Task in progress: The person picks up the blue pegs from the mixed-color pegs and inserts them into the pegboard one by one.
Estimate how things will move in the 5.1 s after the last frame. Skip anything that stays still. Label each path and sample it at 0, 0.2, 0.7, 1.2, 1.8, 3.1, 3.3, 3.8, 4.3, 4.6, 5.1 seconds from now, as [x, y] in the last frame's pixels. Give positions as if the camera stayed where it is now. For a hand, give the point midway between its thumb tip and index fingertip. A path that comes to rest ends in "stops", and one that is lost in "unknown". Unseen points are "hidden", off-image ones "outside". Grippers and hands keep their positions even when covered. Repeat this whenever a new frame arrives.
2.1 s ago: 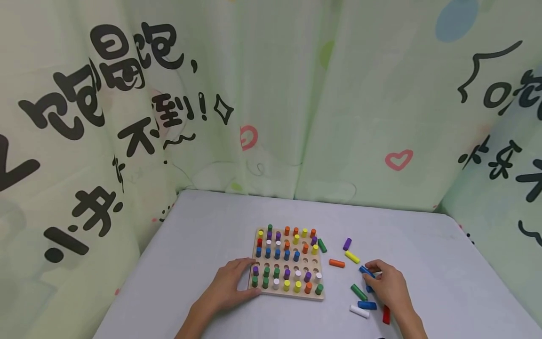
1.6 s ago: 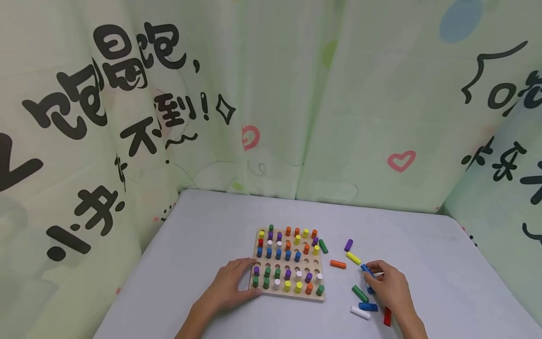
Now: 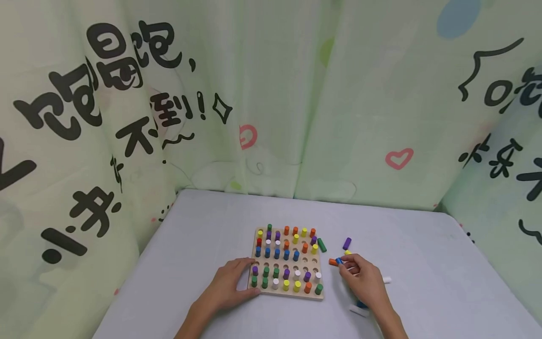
blue peg: [340, 262] [335, 261] [328, 260] [324, 259] [318, 259] [308, 260] stops
right hand: [346, 261] [341, 260] [334, 259] [330, 259] [324, 258] [314, 255] [314, 252] [316, 254] [321, 263] [327, 265] [339, 270]

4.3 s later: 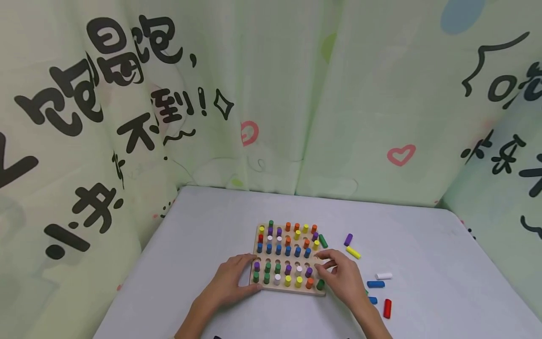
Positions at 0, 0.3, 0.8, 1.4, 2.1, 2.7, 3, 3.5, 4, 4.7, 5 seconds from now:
blue peg: [376, 283] [376, 283] [376, 283] hidden hidden [375, 284] [375, 284] [375, 284] [373, 282] [363, 274] [359, 272]
right hand: [322, 259] [328, 262] [341, 266] [355, 271] [373, 273] [379, 276] [379, 279] [378, 281] [377, 279] [367, 271] [363, 270]

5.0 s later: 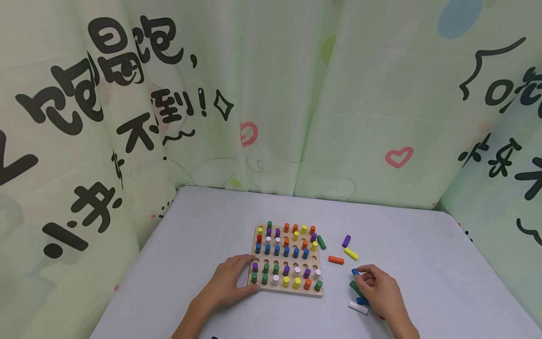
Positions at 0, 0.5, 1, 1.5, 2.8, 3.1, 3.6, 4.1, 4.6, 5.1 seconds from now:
blue peg: [357, 273] [348, 269] [340, 265] [331, 264] [317, 255] stops
right hand: [361, 272] [354, 268] [346, 264] [337, 263] [324, 250] [325, 251] [333, 258] [340, 266] [352, 272] [364, 277]

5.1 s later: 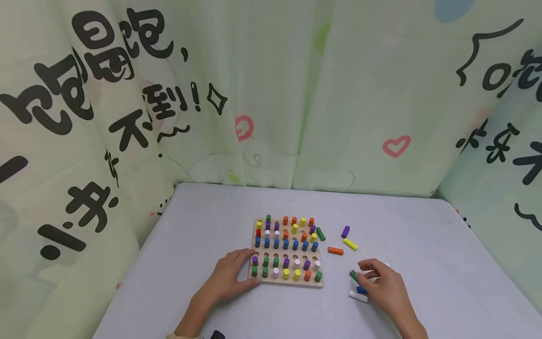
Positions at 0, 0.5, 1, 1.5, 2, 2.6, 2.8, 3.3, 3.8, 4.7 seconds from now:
blue peg: [362, 290] [362, 290] [363, 291] [365, 289] [364, 289] [361, 282] [358, 278] [349, 270] [333, 262] [316, 257]
right hand: [363, 268] [370, 273] [367, 280] [368, 284] [367, 284] [364, 277] [361, 273] [350, 266] [336, 258] [319, 254]

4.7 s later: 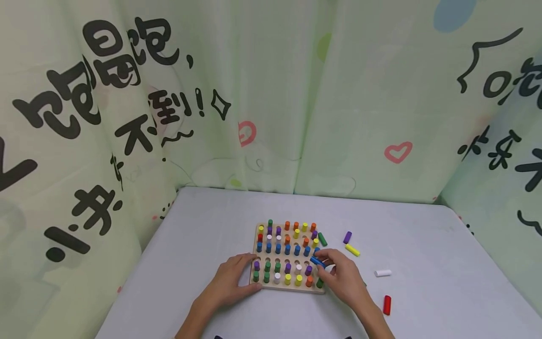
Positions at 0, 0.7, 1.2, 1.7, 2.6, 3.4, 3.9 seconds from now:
blue peg: [318, 262] [303, 258] [293, 257] [286, 256] [271, 258] [262, 255] [261, 254]
right hand: [321, 259] [308, 255] [299, 254] [291, 254] [276, 253] [268, 251] [266, 251]

